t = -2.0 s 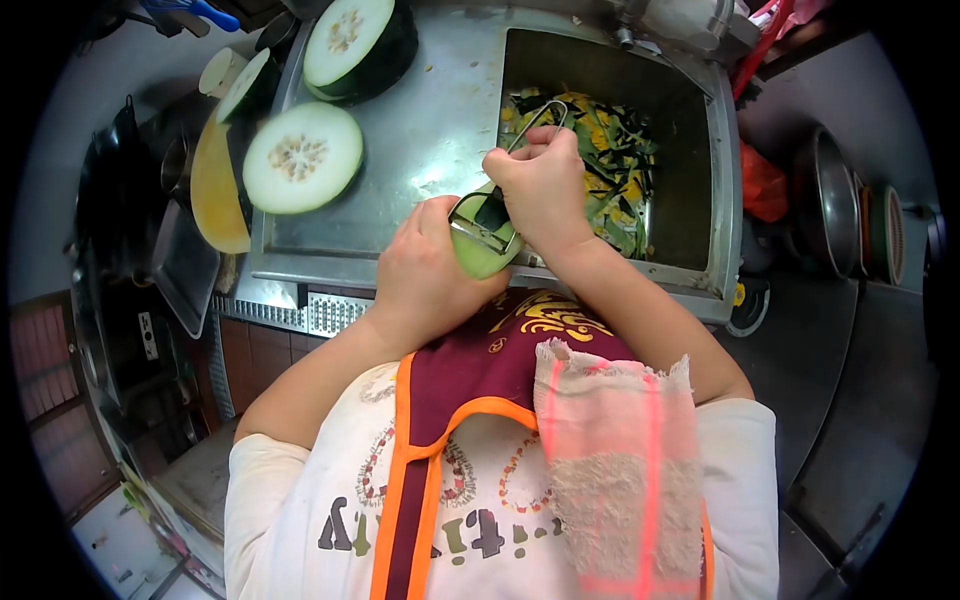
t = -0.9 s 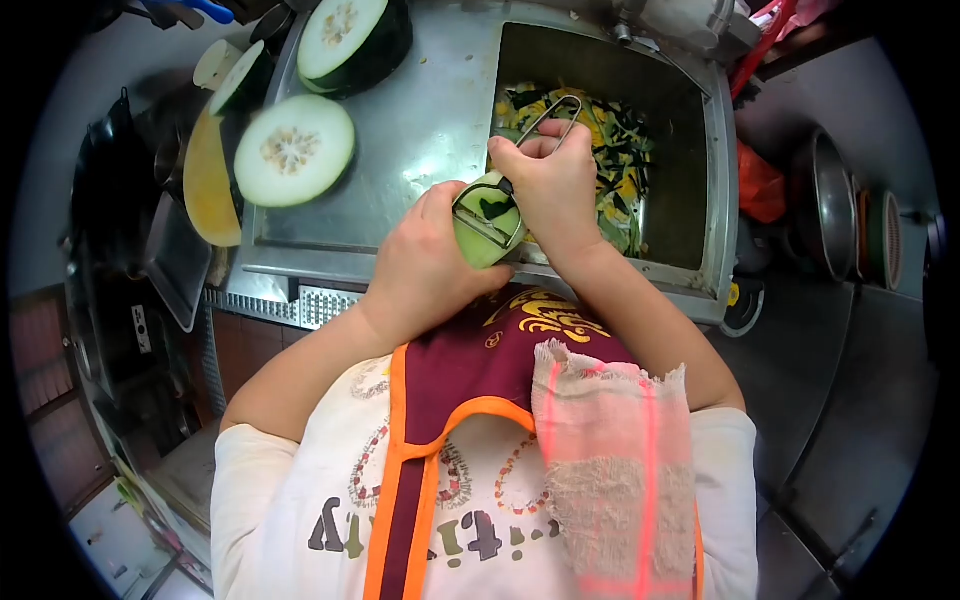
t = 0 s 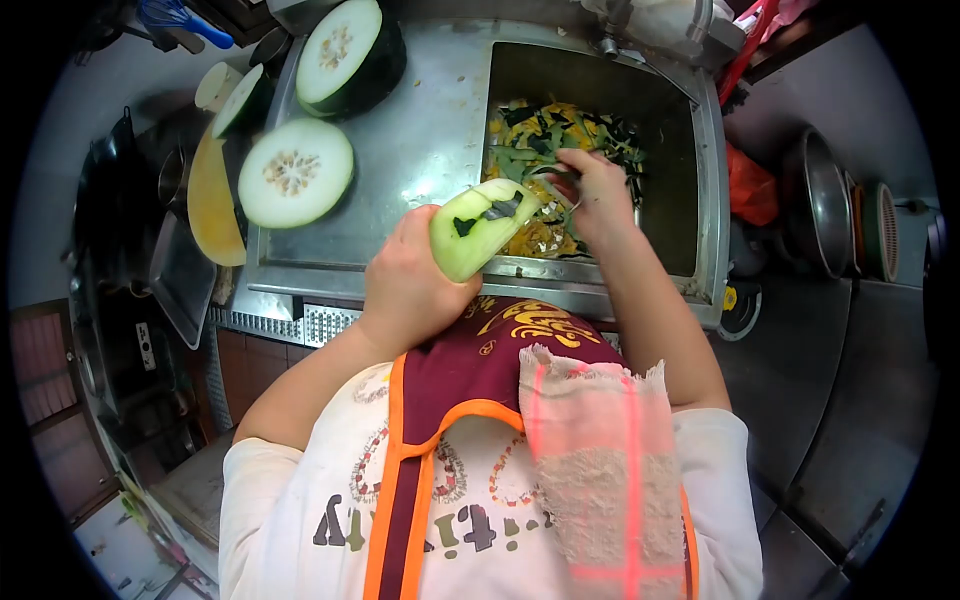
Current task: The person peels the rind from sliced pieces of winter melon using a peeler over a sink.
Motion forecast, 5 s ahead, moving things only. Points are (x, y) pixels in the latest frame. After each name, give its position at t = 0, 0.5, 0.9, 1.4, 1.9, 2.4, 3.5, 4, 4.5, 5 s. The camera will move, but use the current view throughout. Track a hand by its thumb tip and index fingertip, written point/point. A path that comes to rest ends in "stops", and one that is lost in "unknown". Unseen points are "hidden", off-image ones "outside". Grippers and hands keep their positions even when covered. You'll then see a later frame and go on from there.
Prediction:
metal Y-shaped peeler: (567, 180) (592, 201) (500, 187) (520, 191) (553, 189) (546, 183) (533, 172) (549, 132) (600, 143) (620, 162)
round winter melon slice: (480, 229) (471, 224) (475, 240) (493, 242) (511, 240) (488, 234) (492, 233) (473, 221) (481, 231) (471, 232)
left hand: (468, 267)/(441, 211) (462, 266)/(434, 212) (481, 276)/(451, 212) (503, 286)/(461, 212) (502, 282)/(480, 222) (479, 273)/(450, 212) (486, 277)/(450, 216) (462, 265)/(427, 208) (458, 272)/(432, 209) (450, 274)/(422, 210)
right hand: (561, 155)/(575, 155) (577, 177)/(591, 180) (489, 165)/(525, 147) (510, 165)/(545, 156) (554, 172)/(563, 177) (539, 147)/(552, 147) (528, 154)/(554, 152) (522, 162)/(521, 140) (567, 148)/(575, 141) (578, 147)/(588, 150)

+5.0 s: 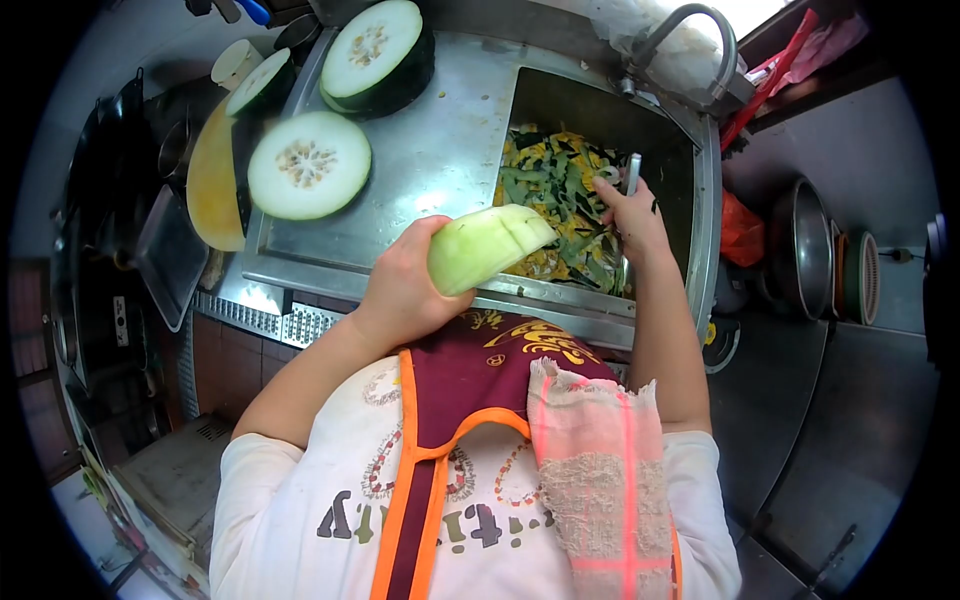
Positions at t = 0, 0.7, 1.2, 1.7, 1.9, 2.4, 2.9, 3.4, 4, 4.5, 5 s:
metal Y-shaped peeler: (630, 198) (559, 209) (590, 200) (604, 195) (611, 215) (505, 242) (498, 242) (495, 232) (492, 222) (489, 222) (400, 194)
round winter melon slice: (486, 247) (482, 255) (483, 251) (479, 259) (441, 231) (425, 207) (425, 207) (425, 207) (425, 207) (415, 196) (314, 170)
round winter melon slice: (309, 167) (309, 167) (309, 167) (309, 167) (309, 167) (309, 167) (309, 166) (314, 173) (302, 190) (291, 198) (236, 217)
left hand: (467, 286)/(450, 220) (460, 292)/(448, 224) (456, 288)/(444, 220) (451, 294)/(437, 228) (413, 242)/(390, 204) (293, 190)/(273, 189) (268, 157)/(274, 156) (273, 173)/(263, 168) (266, 201)/(252, 201) (241, 225)/(250, 212) (195, 250)/(192, 212)
right hand: (594, 180)/(601, 183) (530, 230)/(535, 226) (562, 194)/(559, 197) (569, 204)/(584, 192) (582, 209)/(607, 187) (471, 234)/(478, 235) (465, 227)/(470, 232) (461, 218)/(475, 223) (459, 212)/(468, 217) (452, 210)/(461, 215) (373, 175)/(383, 171)

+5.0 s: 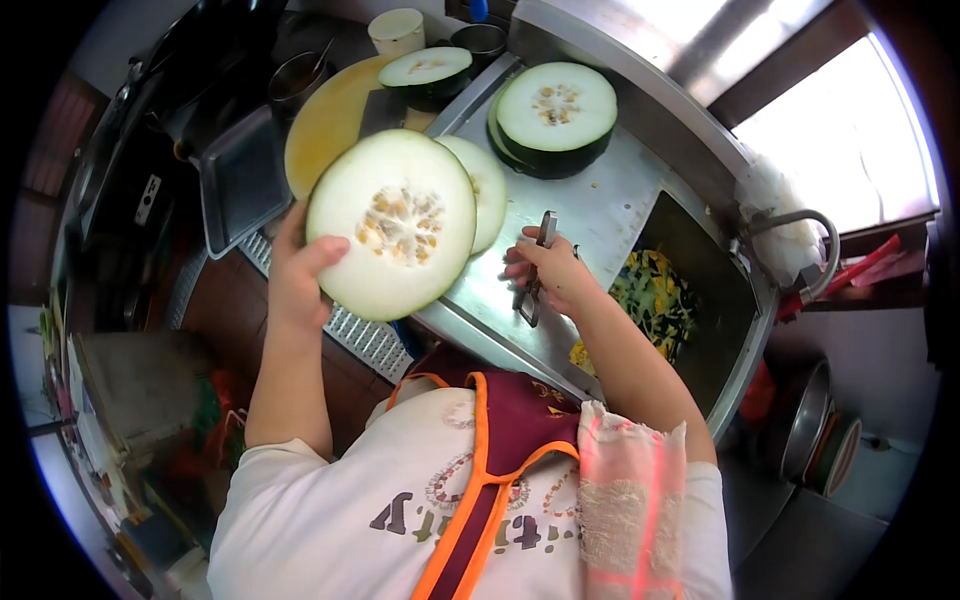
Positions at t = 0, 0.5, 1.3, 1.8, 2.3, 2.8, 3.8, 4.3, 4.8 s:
metal Y-shaped peeler: (535, 270) (695, 293) (643, 330) (683, 314) (660, 303) (655, 321) (641, 331) (638, 345) (654, 302)
round winter melon slice: (391, 225) (588, 305) (578, 334) (596, 354) (598, 344) (587, 346) (563, 336) (555, 333) (567, 346)
left hand: (340, 243)/(339, 189) (565, 337)/(583, 286) (555, 367)/(570, 331) (559, 384)/(588, 357) (565, 377)/(596, 348) (558, 369)/(584, 341) (524, 370)/(538, 339) (519, 370)/(526, 335) (524, 386)/(544, 351)
right hand: (523, 243)/(525, 237) (703, 271)/(699, 267) (661, 300)/(661, 300) (668, 302)/(668, 304) (668, 292)/(671, 288) (675, 296)/(674, 290) (660, 296)/(655, 294) (656, 319)/(649, 321) (665, 277)/(660, 275)

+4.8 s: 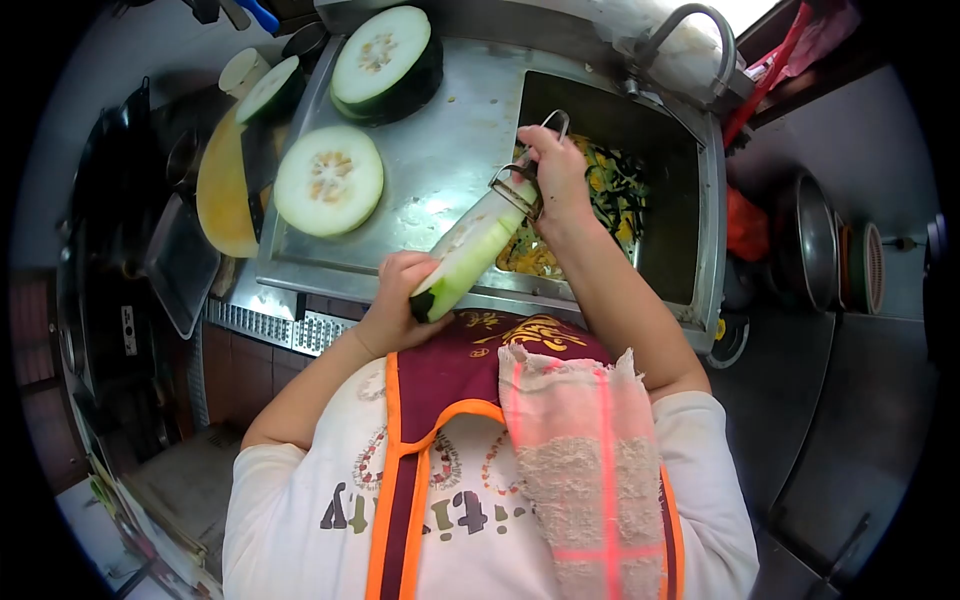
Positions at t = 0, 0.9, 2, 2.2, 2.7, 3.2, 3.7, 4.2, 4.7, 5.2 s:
metal Y-shaped peeler: (530, 163) (557, 176) (571, 220) (524, 202) (552, 217) (492, 199) (500, 176) (577, 199) (565, 207) (511, 186)
round winter melon slice: (471, 252) (488, 250) (476, 261) (473, 258) (475, 256) (455, 234) (462, 235) (475, 239) (464, 249) (462, 253)
left hand: (446, 310)/(435, 263) (448, 283)/(461, 252) (440, 299)/(441, 276) (442, 291)/(444, 266) (440, 295)/(439, 272) (440, 271)/(432, 232) (447, 258)/(445, 217) (437, 268)/(434, 239) (429, 277)/(422, 256) (440, 284)/(434, 246)
right hand: (522, 132)/(524, 136) (548, 151)/(549, 152) (567, 198)/(562, 203) (521, 164)/(526, 164) (550, 179)/(536, 192) (484, 158)/(487, 160) (492, 140)/(508, 124) (571, 174)/(581, 171) (555, 180)/(552, 182) (499, 156)/(518, 151)

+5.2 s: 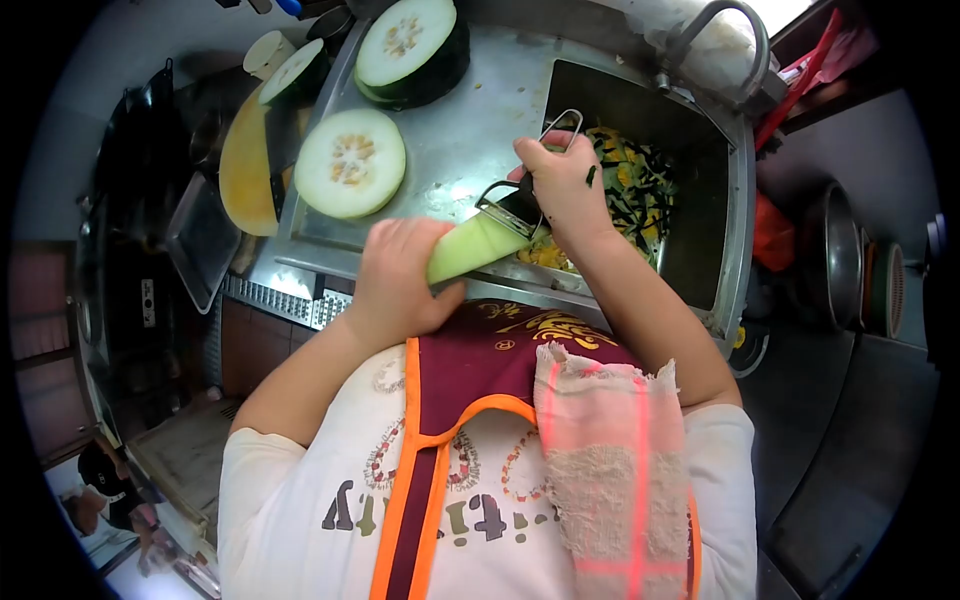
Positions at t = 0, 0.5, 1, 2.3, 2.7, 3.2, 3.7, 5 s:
metal Y-shaped peeler: (533, 177) (528, 190) (581, 189) (542, 188) (605, 210) (592, 213) (513, 184) (600, 204)
round winter melon slice: (478, 243) (498, 245) (509, 237) (512, 233) (511, 246) (484, 232) (489, 224) (506, 224)
left hand: (454, 273)/(450, 234) (484, 271)/(470, 233) (476, 273)/(467, 239) (491, 265)/(482, 224) (477, 277)/(470, 245) (452, 274)/(436, 244) (493, 261)/(472, 213) (502, 276)/(475, 216)
right hand: (521, 145)/(542, 141) (524, 157)/(546, 154) (583, 172)/(596, 171) (549, 156)/(570, 153) (607, 186)/(607, 190) (597, 190)/(594, 192) (503, 156)/(533, 145) (598, 177)/(600, 180)

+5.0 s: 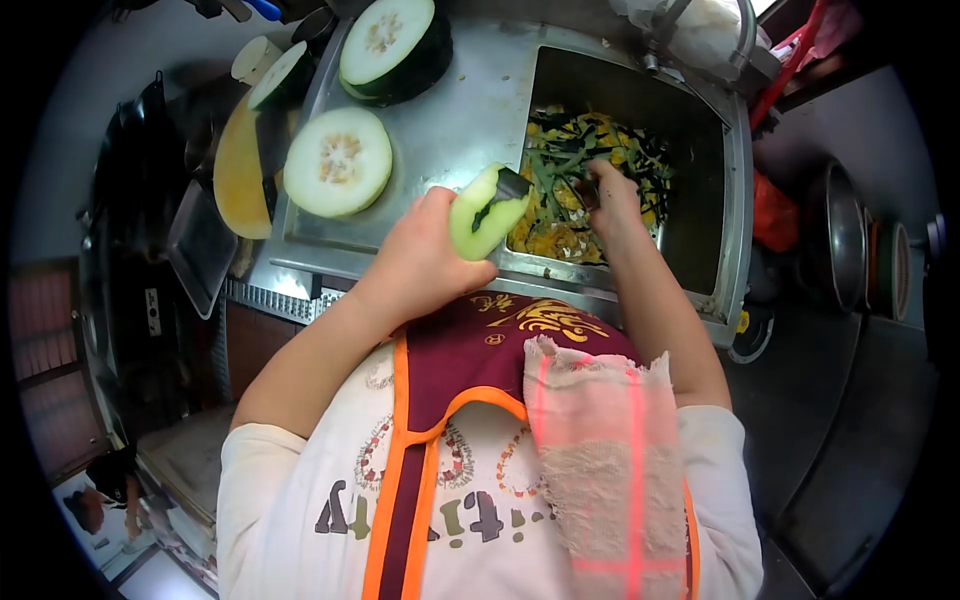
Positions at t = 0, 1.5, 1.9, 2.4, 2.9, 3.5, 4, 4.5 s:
metal Y-shaped peeler: (591, 189) (605, 216) (548, 165) (539, 157) (532, 172) (543, 170) (536, 136) (545, 140)
round winter melon slice: (487, 213) (491, 217) (497, 215) (491, 244) (485, 244) (486, 241) (462, 228) (496, 200)
left hand: (485, 266)/(457, 207) (477, 273)/(464, 212) (479, 269)/(474, 203) (466, 284)/(465, 219) (471, 284)/(465, 221) (469, 287)/(461, 227) (460, 281)/(445, 227) (480, 248)/(465, 203)
right hand: (587, 162)/(590, 165) (603, 183)/(607, 183) (542, 139)/(551, 130) (532, 129)/(551, 122) (524, 143)/(547, 138) (545, 146)/(550, 152) (530, 122)/(535, 116) (531, 125)/(529, 128)

